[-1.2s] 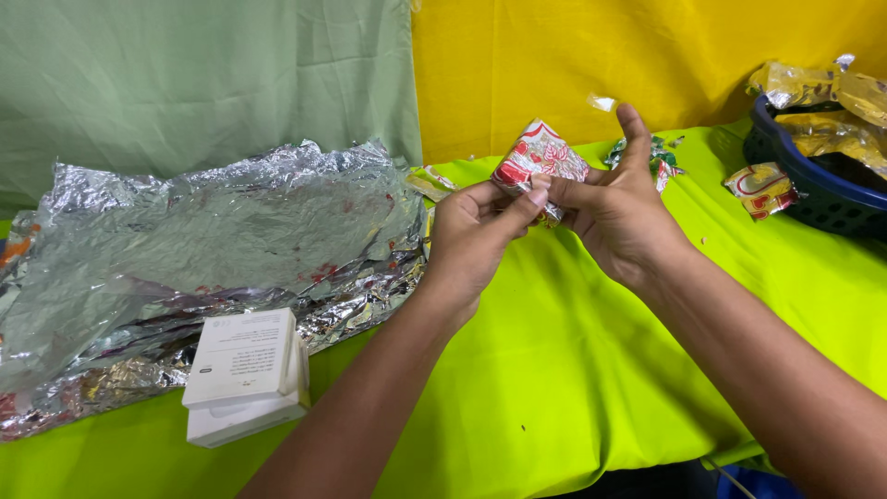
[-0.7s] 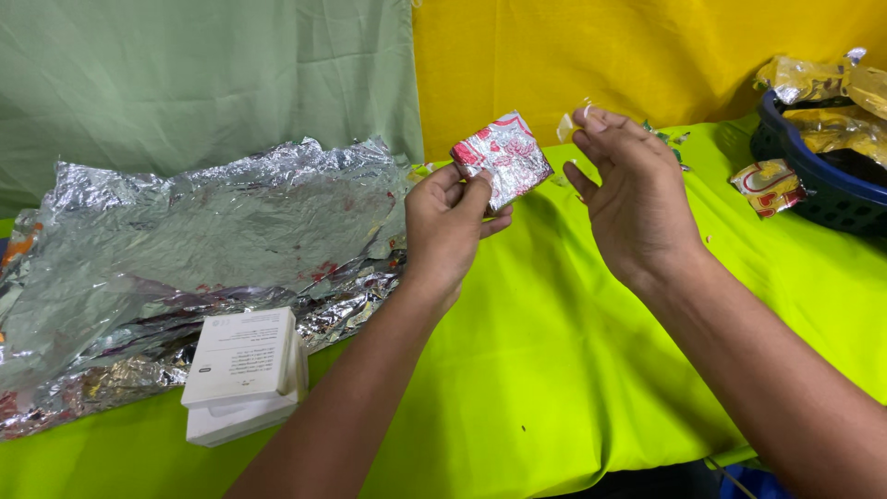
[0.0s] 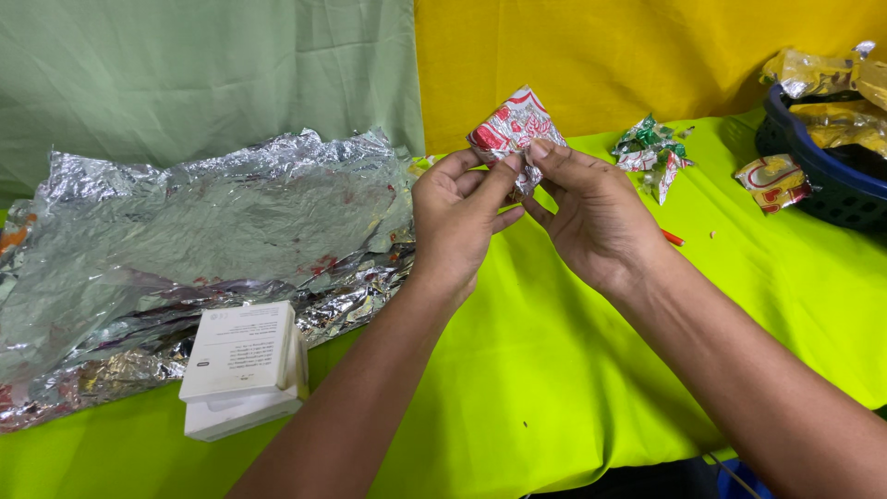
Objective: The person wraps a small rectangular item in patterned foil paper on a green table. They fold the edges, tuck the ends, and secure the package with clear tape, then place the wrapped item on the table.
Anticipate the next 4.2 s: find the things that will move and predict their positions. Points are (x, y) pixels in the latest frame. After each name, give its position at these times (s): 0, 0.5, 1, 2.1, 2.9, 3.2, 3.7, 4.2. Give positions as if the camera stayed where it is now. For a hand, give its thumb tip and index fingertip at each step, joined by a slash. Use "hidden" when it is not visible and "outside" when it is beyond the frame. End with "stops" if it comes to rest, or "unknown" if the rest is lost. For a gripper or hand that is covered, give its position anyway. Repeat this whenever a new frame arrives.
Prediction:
small box wrapped in red and gold patterned foil: (517, 136) (521, 127) (526, 113) (510, 146) (501, 163) (505, 162) (516, 176) (508, 177)
left hand: (511, 160)/(510, 158) (521, 157)/(512, 152) (540, 169)/(522, 140) (513, 182)/(471, 106) (510, 197)/(491, 109) (515, 203)/(495, 103) (506, 203)/(500, 124) (506, 179)/(495, 121)
right hand: (541, 147)/(530, 147) (540, 151)/(534, 148) (538, 140)/(536, 141) (536, 156)/(531, 157) (525, 164)/(522, 166) (527, 167)/(534, 160) (546, 158)/(562, 136) (538, 166)/(539, 156)

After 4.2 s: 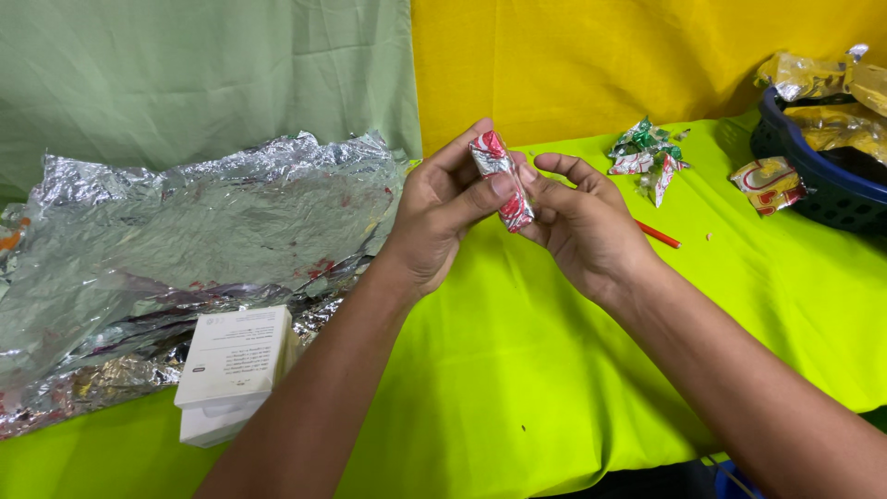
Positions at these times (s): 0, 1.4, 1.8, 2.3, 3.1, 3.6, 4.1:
small box wrapped in red and gold patterned foil: (502, 180) (500, 164) (495, 158) (509, 137) (496, 151) stops
left hand: (501, 181)/(491, 123) (485, 167)/(440, 105) (482, 180)/(465, 129) (447, 184)/(432, 150) (455, 201)/(452, 182) (458, 202)/(458, 184) (494, 208)/(494, 186)
right hand: (533, 169)/(535, 159) (512, 209)/(548, 133) (541, 165)/(539, 164) (539, 131)/(543, 133) (555, 166)/(553, 156) (633, 162)/(615, 149) (591, 126)/(598, 110)

